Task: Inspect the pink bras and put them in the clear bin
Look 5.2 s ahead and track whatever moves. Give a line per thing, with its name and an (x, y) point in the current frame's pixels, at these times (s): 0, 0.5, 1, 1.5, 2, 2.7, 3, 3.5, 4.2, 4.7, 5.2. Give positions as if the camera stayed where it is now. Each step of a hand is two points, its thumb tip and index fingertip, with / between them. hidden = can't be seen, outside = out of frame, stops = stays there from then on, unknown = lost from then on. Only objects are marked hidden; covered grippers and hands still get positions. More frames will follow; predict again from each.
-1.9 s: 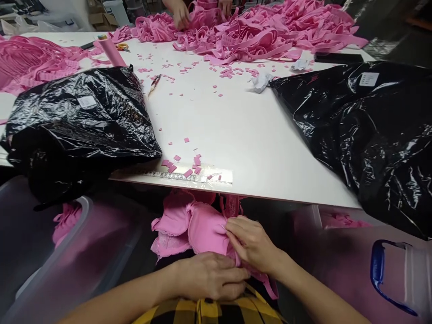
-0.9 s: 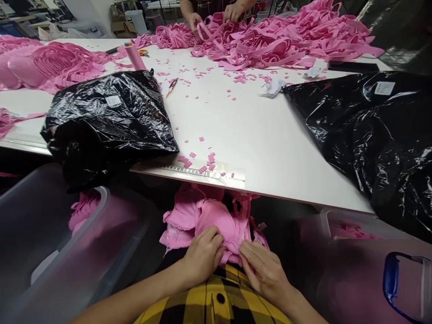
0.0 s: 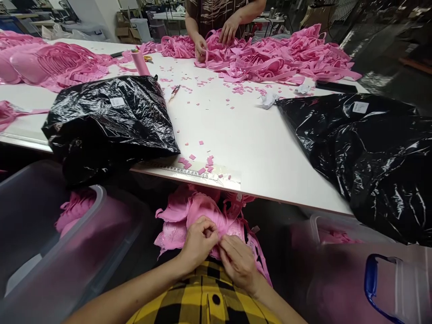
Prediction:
pink lace bra: (208, 216) (205, 212) (202, 214) (199, 214) (200, 213) (199, 206) (198, 204) (197, 210) (199, 213) stops
left hand: (216, 232)/(218, 237) (211, 232)/(214, 236) (198, 219)/(199, 224) (213, 228)/(208, 232) (202, 226)/(203, 232) (208, 222)/(208, 230) (208, 218)/(211, 225) (210, 223)/(206, 230) (215, 234)/(208, 233) stops
right hand: (227, 245)/(219, 241) (221, 227)/(215, 227) (220, 225)/(215, 224) (217, 227)/(211, 227) (217, 229)/(211, 229) (217, 223)/(212, 222) (215, 220)/(211, 217) (213, 222)/(212, 223) (214, 228)/(207, 227) (217, 234)/(209, 225) (215, 227)/(212, 226)

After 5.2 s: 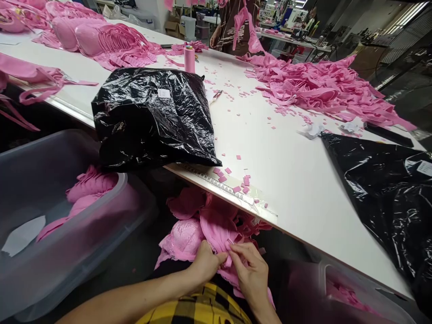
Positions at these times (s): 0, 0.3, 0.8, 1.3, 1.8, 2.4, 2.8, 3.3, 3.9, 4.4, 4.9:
pink lace bra: (216, 229) (216, 229) (215, 223) (220, 221) (217, 219) (217, 216) (219, 214) (218, 214) (218, 213) (219, 212) (218, 216)
left hand: (229, 255)/(221, 254) (228, 254)/(224, 255) (220, 244)/(219, 252) (224, 237)/(225, 242) (222, 241)/(225, 246) (223, 234)/(225, 239) (224, 232)/(225, 239) (223, 235)/(225, 242) (221, 232)/(224, 238) (221, 230)/(219, 235) (217, 234)/(218, 240)
right hand: (232, 250)/(229, 247) (232, 245)/(231, 241) (234, 249)/(225, 246) (234, 247)/(234, 242) (232, 246)/(229, 244) (230, 237)/(230, 234) (231, 240)/(232, 243) (229, 239)/(231, 243) (225, 234)/(227, 234) (227, 230)/(227, 238) (229, 241)/(230, 247)

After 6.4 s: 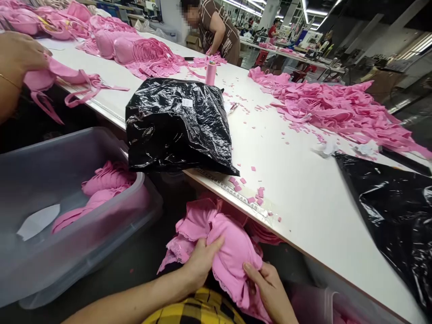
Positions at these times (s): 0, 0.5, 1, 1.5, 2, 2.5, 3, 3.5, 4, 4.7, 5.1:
pink lace bra: (223, 241) (226, 247) (227, 245) (224, 241) (221, 240) (218, 239) (216, 236) (218, 240) (215, 242) (220, 246) (214, 248)
left hand: (226, 238)/(225, 238) (235, 245)/(236, 238) (238, 248)/(234, 237) (235, 244)/(226, 234) (240, 255)/(231, 238) (229, 245)/(221, 231) (229, 246)/(219, 237) (226, 247)/(221, 237) (224, 238)/(219, 235) (224, 271)/(224, 250) (219, 271)/(217, 250)
right hand: (243, 261)/(244, 279) (243, 254)/(235, 246) (247, 256)/(238, 257) (241, 259)/(235, 258) (244, 257)/(240, 249) (247, 259)/(245, 270) (250, 253)/(246, 258) (252, 265)/(248, 262) (238, 268)/(236, 279) (248, 255)/(240, 256) (245, 280)/(241, 283)

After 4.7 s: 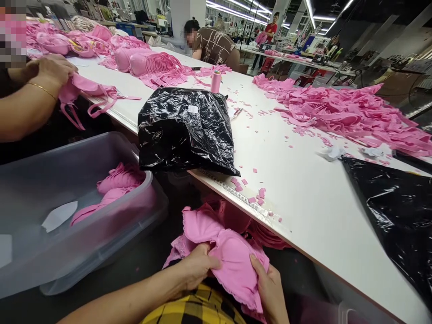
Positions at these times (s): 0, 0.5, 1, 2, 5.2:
pink lace bra: (221, 245) (216, 248) (219, 261) (234, 250) (212, 243)
left hand: (225, 268)/(225, 248) (220, 267)/(219, 247) (185, 245)/(186, 228) (184, 220)/(186, 224) (262, 306)/(290, 276)
right hand: (249, 255)/(242, 257) (246, 278)/(241, 282) unknown

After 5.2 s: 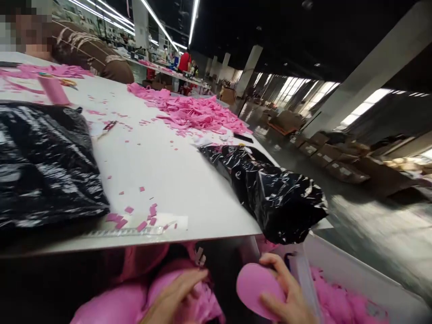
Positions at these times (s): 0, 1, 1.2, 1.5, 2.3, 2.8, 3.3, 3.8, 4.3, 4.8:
pink oval foam pad: (260, 290) (180, 299) (182, 295) (178, 292) (165, 297) (164, 301) (150, 320) (132, 320) (122, 266) (117, 275)
left hand: outside/(203, 276) outside/(174, 303) outside/(178, 303) (173, 310)/(176, 308) (159, 304)/(165, 312) (149, 317)/(159, 314) (155, 322)/(162, 307) unknown
right hand: (262, 288)/(262, 261) outside/(182, 300) (189, 313)/(187, 310) (185, 295)/(183, 301) (168, 296)/(167, 301) (165, 304)/(160, 298) (157, 315)/(152, 319) (137, 299)/(141, 312) unknown

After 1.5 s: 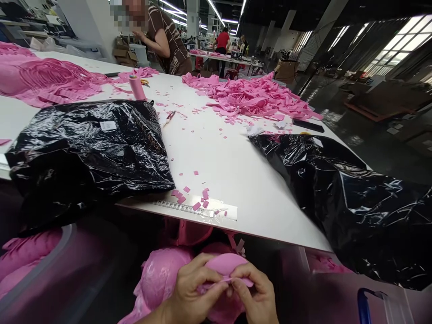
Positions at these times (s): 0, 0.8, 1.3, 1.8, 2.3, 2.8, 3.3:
pink oval foam pad: (227, 271) (214, 269) (214, 272) (202, 281) (188, 274) (178, 230) (176, 236)
left hand: (223, 284)/(226, 284) (210, 273)/(215, 282) (203, 280)/(211, 282) (206, 285)/(211, 276) unknown
right hand: (233, 277)/(231, 280) (217, 270)/(216, 273) (215, 275)/(210, 268) (208, 281)/(204, 282) (192, 260)/(194, 271) unknown

